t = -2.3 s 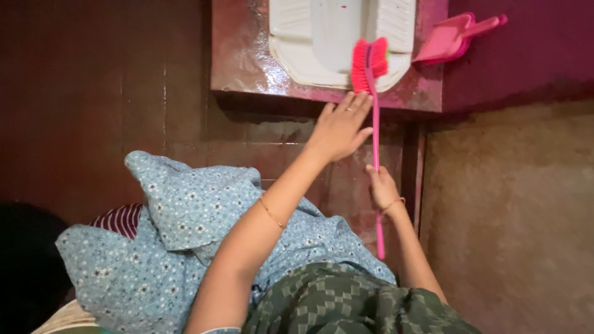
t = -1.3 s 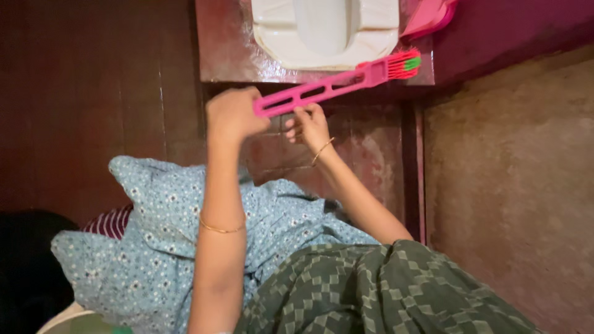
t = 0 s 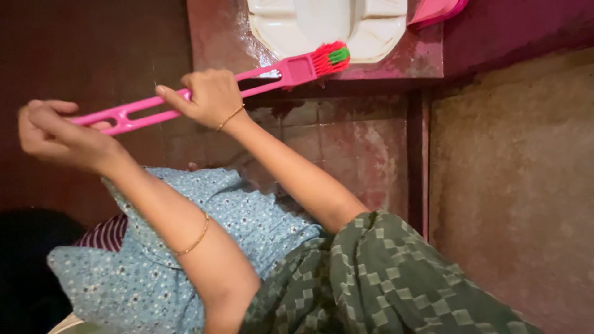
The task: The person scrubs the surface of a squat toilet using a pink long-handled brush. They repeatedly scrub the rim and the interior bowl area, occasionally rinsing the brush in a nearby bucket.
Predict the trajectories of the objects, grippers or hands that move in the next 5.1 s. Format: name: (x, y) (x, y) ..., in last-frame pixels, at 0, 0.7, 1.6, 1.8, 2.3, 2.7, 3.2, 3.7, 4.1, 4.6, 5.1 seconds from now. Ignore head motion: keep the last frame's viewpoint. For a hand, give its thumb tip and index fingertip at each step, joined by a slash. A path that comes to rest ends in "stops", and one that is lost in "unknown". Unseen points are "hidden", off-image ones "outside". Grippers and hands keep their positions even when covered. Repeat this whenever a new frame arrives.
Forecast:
pink long-handled toilet brush: (218, 92) (290, 71) (321, 77) (264, 78) (309, 66) (312, 65) (279, 69) (308, 70) (250, 80) (338, 71) (245, 78)
left hand: (33, 104)/(66, 110) (195, 49)/(193, 64) (245, 73)/(249, 69) (174, 74)/(178, 79) (228, 76)/(226, 69) (232, 74)/(240, 60) (188, 80)/(194, 75) (220, 77)/(230, 63) (148, 86)/(156, 81) (253, 79)/(265, 65) (142, 88)/(150, 81)
right hand: (161, 91)/(198, 99) (246, 56)/(267, 67) (282, 60)/(294, 72) (216, 63)/(230, 77) (263, 54)/(286, 69) (273, 50)/(289, 64) (232, 58)/(253, 70) (271, 52)/(286, 65) (195, 71)/(222, 81) (300, 56)/(311, 69) (189, 71)/(213, 82)

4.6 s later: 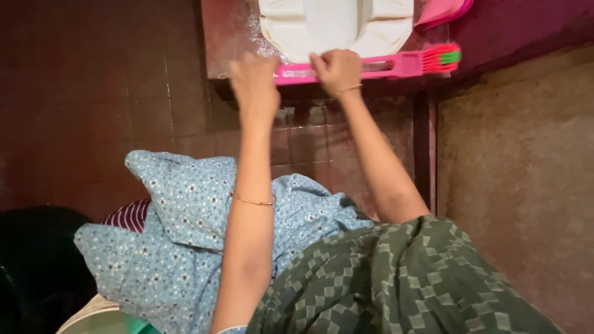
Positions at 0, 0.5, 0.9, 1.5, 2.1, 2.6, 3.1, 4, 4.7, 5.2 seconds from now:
pink long-handled toilet brush: (345, 69) (257, 75) (358, 70) (262, 74) (339, 66) (258, 73) (346, 68) (249, 54) (223, 66) (212, 74)
left hand: (264, 76)/(276, 63) (160, 83)/(167, 77) (283, 72)/(287, 62) (166, 89)/(166, 73) (252, 78)/(264, 62) (171, 88)/(170, 80) (265, 83)/(282, 66) (149, 81)/(144, 80) (101, 100)/(98, 100) (76, 105)/(72, 105)
right hand: (309, 55)/(319, 68) (204, 68)/(226, 80) (316, 58)/(327, 69) (208, 70)/(234, 81) (292, 54)/(308, 67) (208, 69)/(234, 81) (308, 57)/(321, 71) (201, 55)/(222, 65) (176, 72)/(201, 79) (163, 82)/(193, 89)

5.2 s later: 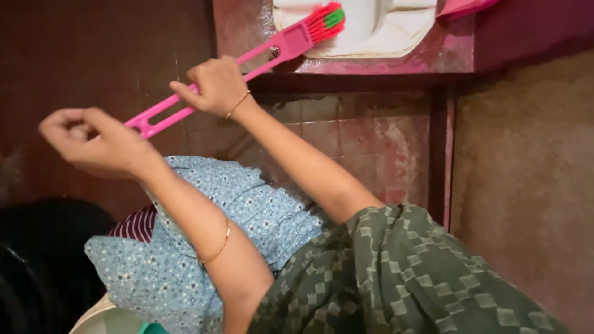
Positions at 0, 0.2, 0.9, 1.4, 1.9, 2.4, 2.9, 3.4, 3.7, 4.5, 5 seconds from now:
pink long-handled toilet brush: (223, 77) (264, 80) (294, 82) (372, 74) (291, 74) (349, 65) (277, 77) (352, 70) (277, 81) (302, 76) (302, 78)
left hand: (86, 113)/(82, 114) (149, 80)/(139, 80) (212, 93)/(217, 87) (296, 84)/(301, 77) (214, 89)/(219, 83) (271, 76)/(279, 71) (192, 98)/(202, 85) (271, 77)/(283, 68) (193, 96)/(200, 87) (218, 89)/(228, 74) (219, 91)/(227, 80)
right hand: (172, 87)/(203, 92) (220, 77)/(244, 84) (248, 76)/(267, 85) (329, 63)/(341, 74) (249, 70)/(267, 78) (312, 54)/(326, 67) (232, 71)/(253, 81) (314, 57)/(326, 70) (231, 72)/(248, 81) (257, 63)/(270, 69) (257, 69)/(276, 79)

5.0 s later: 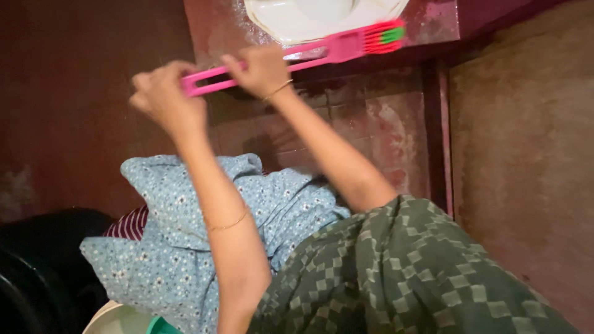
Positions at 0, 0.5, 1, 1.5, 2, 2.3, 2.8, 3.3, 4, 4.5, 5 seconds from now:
pink long-handled toilet brush: (271, 65) (308, 53) (250, 68) (323, 48) (262, 64) (333, 59) (236, 71) (335, 54) (301, 62) (293, 63) (309, 61)
left hand: (188, 87)/(193, 74) (219, 73)/(232, 57) (161, 96)/(162, 85) (238, 70)/(248, 57) (175, 84)/(183, 82) (250, 79)/(260, 66) (150, 99)/(160, 92) (271, 75)/(271, 62) (225, 85)/(229, 73) (214, 85)/(221, 72) (231, 90)/(237, 75)
right hand: (224, 60)/(247, 69) (264, 43)/(282, 55) (198, 69)/(225, 77) (275, 42)/(291, 52) (208, 64)/(234, 72) (289, 54)/(306, 64) (185, 72)/(212, 79) (300, 47)/(312, 57) (259, 55)/(279, 66) (251, 55)/(270, 65) (266, 57)/(284, 65)

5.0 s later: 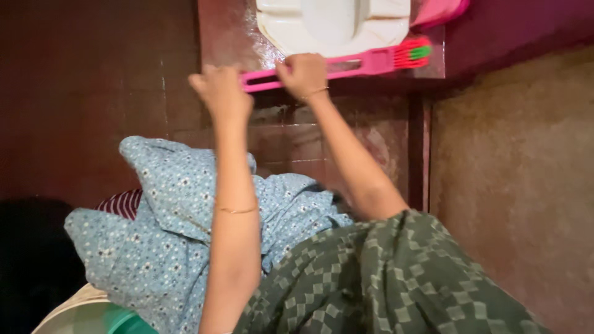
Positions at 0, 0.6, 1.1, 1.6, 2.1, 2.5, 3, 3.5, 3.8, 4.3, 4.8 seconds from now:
pink long-handled toilet brush: (314, 71) (264, 75) (334, 68) (238, 72) (318, 65) (234, 74) (307, 66) (247, 76) (308, 66) (262, 72) (304, 72)
left hand: (236, 88)/(245, 74) (185, 86)/(192, 77) (262, 89)/(272, 72) (157, 97)/(163, 82) (245, 69)/(257, 57) (149, 90)/(158, 82) (228, 78)/(241, 62) (159, 87)/(169, 80) (229, 80)/(241, 66) (188, 92)/(192, 78) (249, 79)/(241, 99)
right hand: (274, 62)/(289, 73) (224, 65)/(237, 74) (298, 61)/(310, 72) (195, 66)/(212, 75) (282, 52)/(293, 64) (188, 68)/(210, 80) (268, 53)/(276, 66) (199, 69)/(221, 81) (267, 57)/(282, 70) (221, 66)/(243, 75) (252, 63)/(276, 76)

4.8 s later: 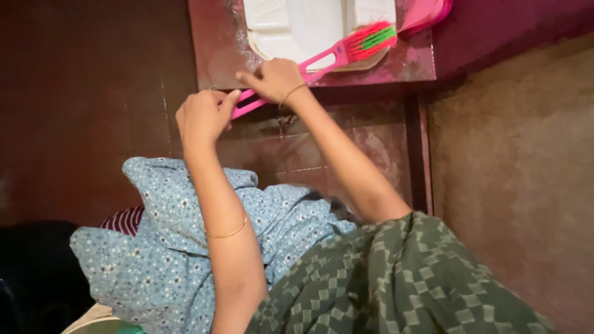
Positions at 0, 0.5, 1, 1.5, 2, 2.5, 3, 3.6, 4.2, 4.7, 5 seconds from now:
pink long-handled toilet brush: (290, 79) (266, 83) (275, 84) (283, 81) (266, 94) (288, 78) (312, 81) (260, 85) (274, 88) (216, 21) (225, 10)
left hand: (235, 89)/(229, 108) (207, 90)/(201, 115) (233, 120)/(211, 111) (242, 123)/(224, 117) (212, 96)/(200, 116) (227, 86)/(217, 101) (254, 98)/(248, 105) (199, 108)/(193, 119) (238, 129)/(215, 133) (228, 90)/(214, 92) (258, 83)/(234, 74)
right hand: (239, 73)/(264, 84) (223, 80)/(238, 86) (232, 83)/(245, 88) (239, 86)/(252, 91) (220, 89)/(235, 95) (241, 69)/(258, 80) (263, 78)/(274, 86) (216, 86)/(231, 92) (233, 89)/(242, 95) (220, 46)/(223, 31) (242, 71)/(243, 81)

